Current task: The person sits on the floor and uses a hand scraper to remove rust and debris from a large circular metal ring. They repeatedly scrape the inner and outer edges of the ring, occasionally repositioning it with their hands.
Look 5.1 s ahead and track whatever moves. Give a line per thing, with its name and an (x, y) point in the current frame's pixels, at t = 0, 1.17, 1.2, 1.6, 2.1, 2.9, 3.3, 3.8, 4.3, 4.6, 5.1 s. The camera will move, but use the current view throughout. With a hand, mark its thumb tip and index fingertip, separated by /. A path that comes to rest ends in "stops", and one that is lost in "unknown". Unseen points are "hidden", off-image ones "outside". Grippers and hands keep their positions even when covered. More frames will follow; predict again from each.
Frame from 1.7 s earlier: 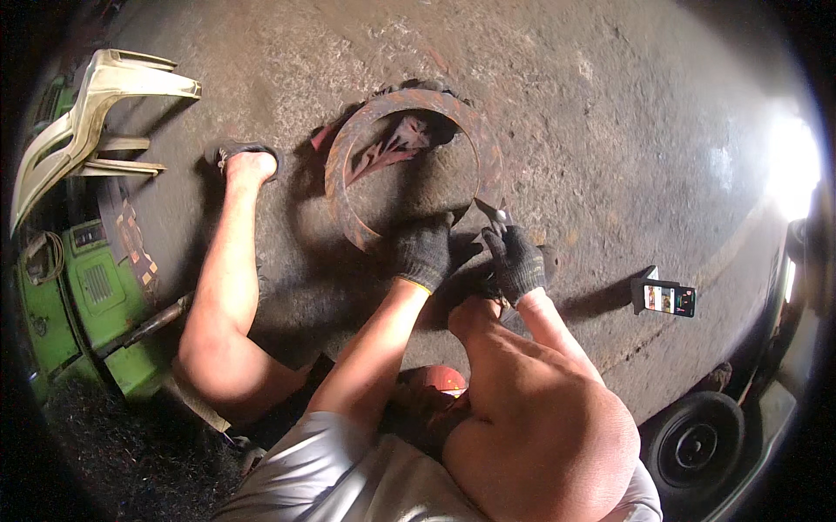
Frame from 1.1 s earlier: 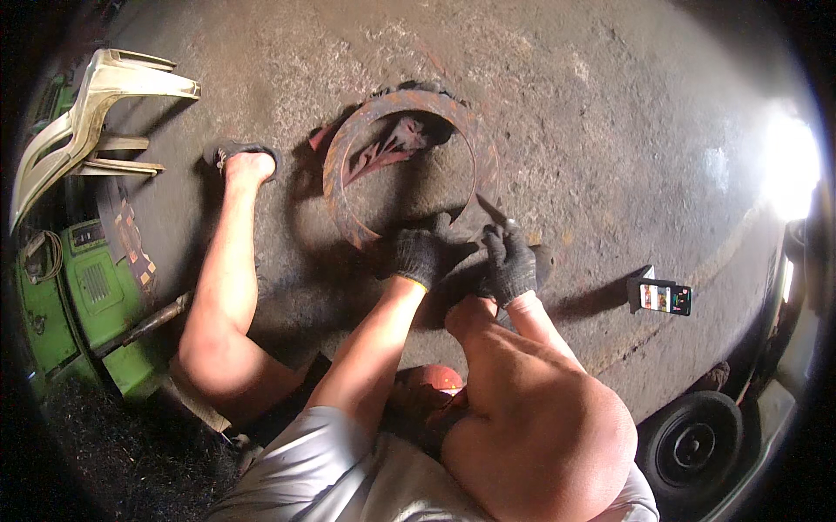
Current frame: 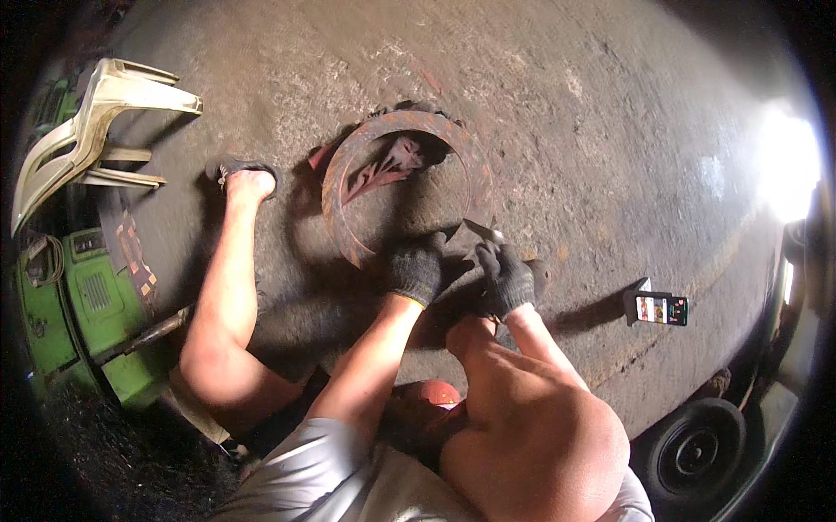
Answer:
metal chipping hammer (scraper): (489, 236) (491, 224) (496, 223) (501, 253) (485, 233) (493, 250) (490, 239) (492, 228) (484, 226) (505, 218) (514, 224)
left hand: (466, 261)/(446, 239) (439, 254)/(442, 240) (439, 254)/(442, 240) (465, 264)/(441, 234) (461, 260)/(442, 246) (456, 258)/(441, 246) (457, 260)/(437, 250) (454, 255)/(439, 248) (440, 254)/(436, 246) (463, 259)/(445, 244) (458, 261)/(440, 249)
right hand: (484, 252)/(491, 243) (484, 238)/(493, 234) (484, 238)/(493, 234) (495, 266)/(499, 261) (478, 254)/(490, 238) (478, 258)/(487, 249) (479, 252)/(492, 252) (483, 239)/(493, 239) (485, 243)/(495, 236) (495, 235)/(504, 226) (503, 238)/(505, 232)

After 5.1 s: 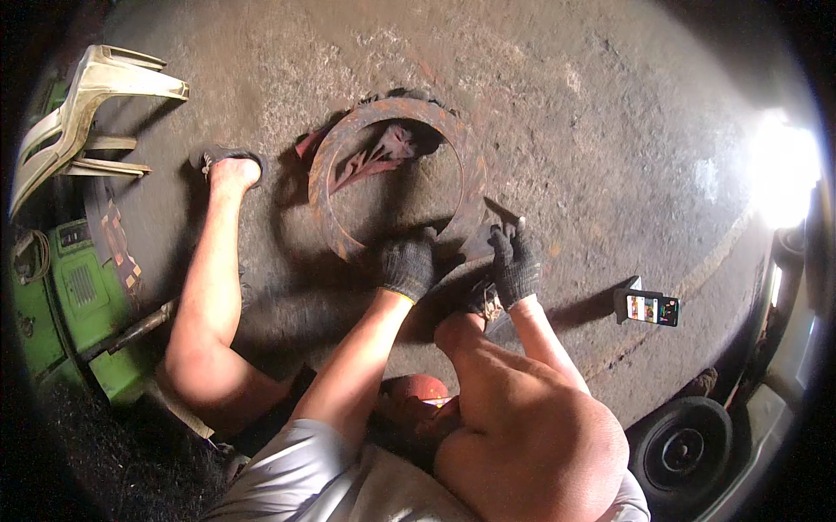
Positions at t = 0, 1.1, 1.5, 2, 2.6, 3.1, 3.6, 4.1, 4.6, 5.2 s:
metal chipping hammer (scraper): (507, 219) (491, 198) (503, 199) (494, 197) (498, 193) (508, 172) (507, 173) (526, 229) (516, 199) (496, 182)
left hand: (448, 255)/(430, 242) (435, 255)/(426, 245) (435, 256)/(426, 244) (437, 254)/(425, 247) (436, 256)/(427, 246) (418, 233)/(377, 216) (329, 214)/(307, 205) (419, 227)/(394, 194) (469, 247)/(450, 227) (472, 243)/(464, 232)
right hand: (496, 233)/(498, 227) (484, 217)/(495, 207) (485, 209)/(492, 206) (481, 211)/(493, 211) (483, 204)/(493, 200) (485, 188)/(493, 185) (484, 176)/(481, 189) (511, 239)/(506, 245) (503, 213)/(498, 222) (489, 199)/(496, 199)

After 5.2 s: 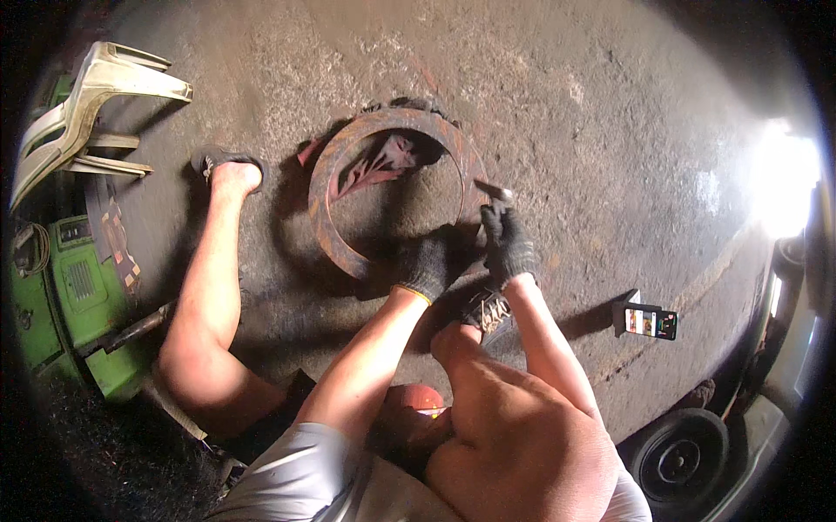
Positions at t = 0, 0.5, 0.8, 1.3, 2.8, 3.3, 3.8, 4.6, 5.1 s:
metal chipping hammer (scraper): (496, 194) (486, 180) (490, 178) (498, 179) (486, 176) (499, 191) stops
right hand: (489, 211)/(496, 211) (483, 199)/(495, 195) (482, 193)/(490, 189) (486, 190)/(494, 192) (487, 190)/(497, 194) (492, 207)/(498, 202) (487, 208)/(496, 202) (485, 205)/(492, 201) (487, 211)/(495, 207)

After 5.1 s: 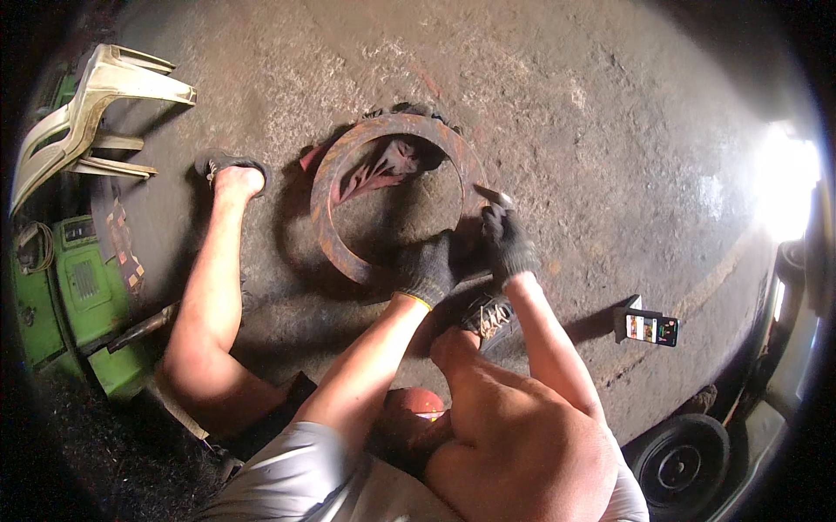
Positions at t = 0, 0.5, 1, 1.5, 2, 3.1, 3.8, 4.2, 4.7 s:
metal chipping hammer (scraper): (496, 200) (492, 199) (496, 203) (495, 210) (509, 150) (516, 261) (479, 242) stops
left hand: (463, 255)/(453, 245) (465, 253)/(453, 242) (466, 258)/(455, 242) (469, 257)/(452, 244) (342, 221)/(311, 221) (451, 273)/(426, 235) (462, 270)/(433, 247) (462, 271)/(435, 244) (463, 272)/(435, 234)
right hand: (488, 217)/(496, 213) (487, 214)/(497, 217) (489, 217)/(492, 215) (485, 222)/(493, 223) (492, 161)/(494, 168) (502, 283)/(506, 277) (472, 257)/(482, 244) (474, 256)/(483, 247) (472, 248)/(482, 238)

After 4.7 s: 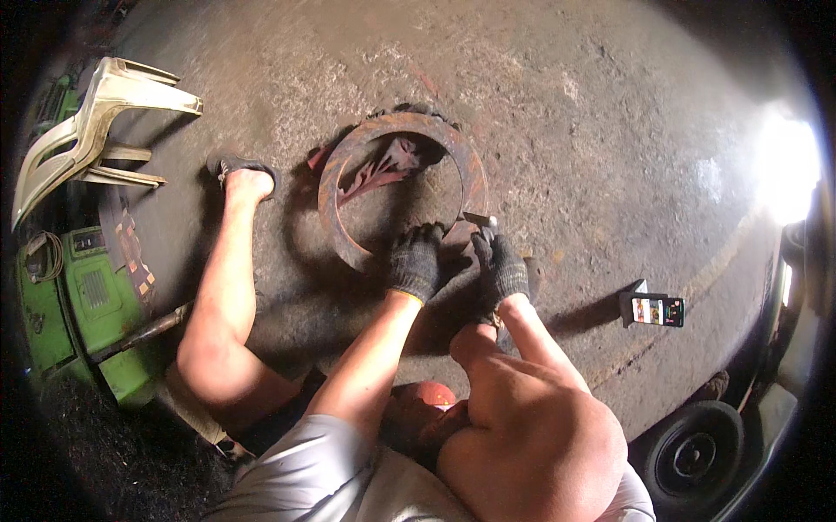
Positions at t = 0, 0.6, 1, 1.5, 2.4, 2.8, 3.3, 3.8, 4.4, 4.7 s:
large rusty metal ring: (404, 123) (380, 125) (382, 125) (388, 125) stops
metal chipping hammer (scraper): (485, 224) (499, 219) (494, 211) (504, 218) (507, 210) (495, 207) (492, 210) (489, 211) (510, 205) (493, 208)
left hand: (468, 262)/(440, 227) (465, 269)/(460, 237) (466, 263)/(449, 233) (444, 248)/(446, 232) (441, 250)/(442, 233) (445, 254)/(443, 240) (438, 257)/(439, 247) (437, 253)/(443, 225) stops
right hand: (475, 236)/(485, 226) (484, 242)/(486, 225) (480, 236)/(480, 215) (488, 228)/(493, 223) (492, 225)/(496, 217) (483, 224)/(495, 211) (488, 224)/(491, 214) (485, 226)/(493, 220) (494, 219)/(499, 211) (487, 225)/(500, 216)

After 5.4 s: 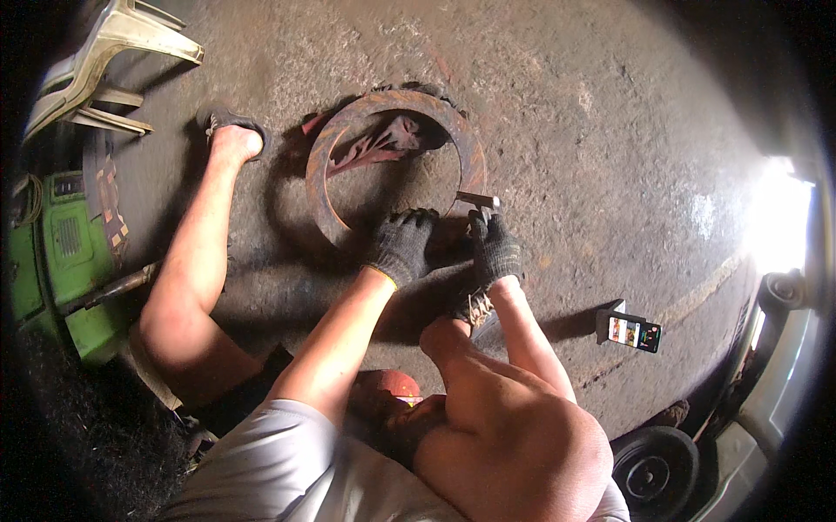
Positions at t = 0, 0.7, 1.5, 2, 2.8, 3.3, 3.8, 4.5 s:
metal chipping hammer (scraper): (483, 205) (509, 217) (506, 201) (504, 194) (513, 196) (510, 191) (509, 198) (520, 176)
left hand: (429, 246)/(431, 218) (432, 244)/(427, 232) (431, 251)/(422, 240) (426, 255)/(421, 233) (433, 252)/(423, 236) (435, 251)/(427, 231) (436, 252)/(427, 233) (453, 254)/(444, 226)
right hand: (475, 218)/(487, 216) (493, 226)/(494, 220) (496, 211)/(502, 207) (497, 208)/(504, 204) (500, 201)/(502, 196) (494, 201)/(500, 197) (490, 203)/(498, 196) (506, 189)/(503, 183)

